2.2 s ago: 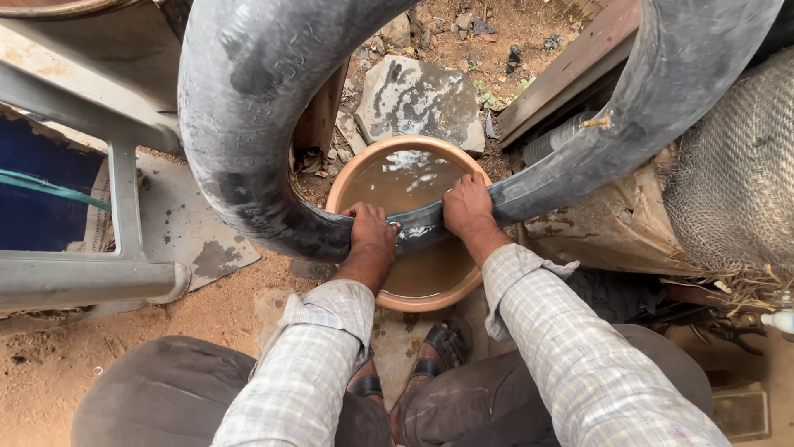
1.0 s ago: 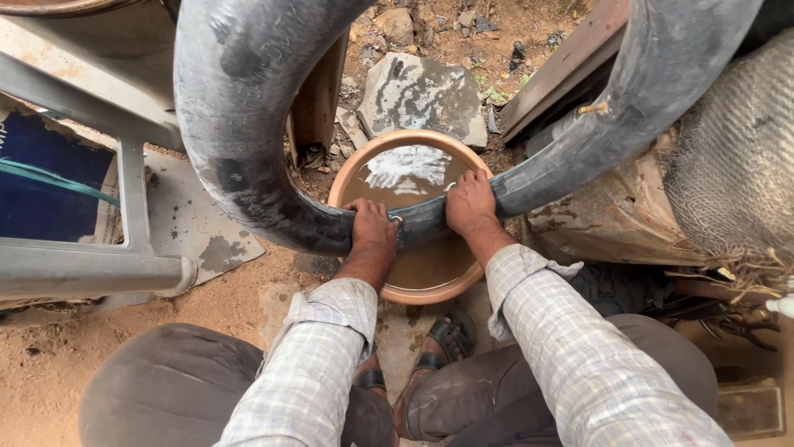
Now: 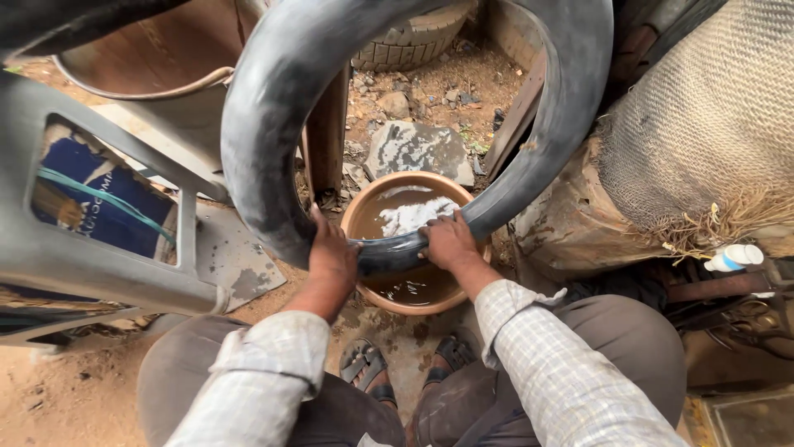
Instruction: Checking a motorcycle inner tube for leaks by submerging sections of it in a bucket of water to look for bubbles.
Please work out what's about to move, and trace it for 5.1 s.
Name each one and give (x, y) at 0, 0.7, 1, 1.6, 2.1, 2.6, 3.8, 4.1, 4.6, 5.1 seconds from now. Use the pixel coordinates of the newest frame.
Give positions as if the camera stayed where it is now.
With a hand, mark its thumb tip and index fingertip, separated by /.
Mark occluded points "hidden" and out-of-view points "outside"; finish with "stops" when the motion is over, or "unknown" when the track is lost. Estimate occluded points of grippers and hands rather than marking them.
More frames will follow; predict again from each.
dusty grey-black inflated inner tube: (391, 255) (368, 277) (366, 278) (363, 282) (353, 292) (421, 252) (414, 255) stops
left hand: (358, 264)/(362, 242) (268, 192)/(221, 166) (244, 194)/(239, 179) (301, 234)/(248, 206) (295, 234)/(241, 200) (380, 256)/(388, 237) (388, 268)/(390, 252) (391, 269)/(387, 259) (389, 274)/(385, 258) (386, 272)/(384, 258)
right hand: (422, 254)/(422, 229) (401, 295)/(404, 247) (371, 186)/(382, 132) (295, 143)/(266, 100) (329, 238)/(309, 201) (452, 254)/(457, 216) (436, 256)/(444, 235) (438, 247)/(443, 239) (434, 254)/(442, 236) (436, 245)/(441, 237)

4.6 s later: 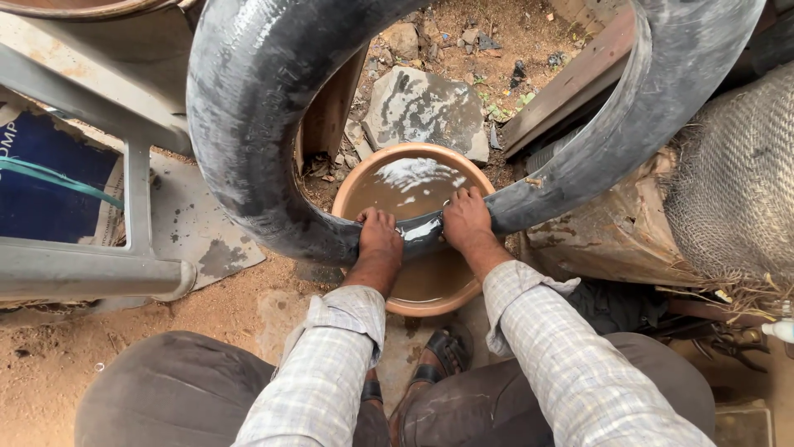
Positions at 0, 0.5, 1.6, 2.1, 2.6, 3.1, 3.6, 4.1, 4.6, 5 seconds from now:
left hand: (391, 254)/(387, 234) (387, 252)/(385, 233) (376, 241)/(386, 220) (355, 282)/(375, 236) (376, 256)/(397, 225) (385, 252)/(391, 228) stops
right hand: (443, 235)/(454, 213) (447, 224)/(452, 214) (440, 241)/(446, 199) (454, 241)/(457, 213) (445, 231)/(452, 203) (438, 231)/(443, 207) (440, 216)/(442, 214) (440, 213)/(443, 209) (441, 215)/(445, 210) (447, 218)/(450, 212)

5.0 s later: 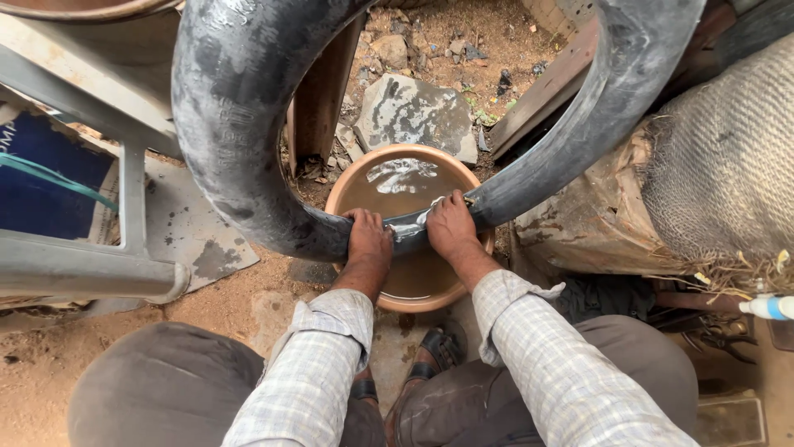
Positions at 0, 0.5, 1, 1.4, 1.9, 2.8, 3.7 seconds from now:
dusty grey-black inflated inner tube: (408, 232) (400, 233) (398, 251) (411, 239) (411, 234) stops
left hand: (381, 253)/(386, 226) (373, 245)/(384, 225) (332, 280)/(333, 238) (362, 265)/(386, 231) (371, 253)/(379, 223) (375, 255)/(373, 237) (368, 260)/(371, 235)
right hand: (438, 222)/(441, 216) (434, 221)/(434, 212) (444, 224)/(449, 189) (455, 236)/(456, 196) (445, 231)/(449, 201) (432, 235)/(440, 215) (436, 229)/(440, 214)

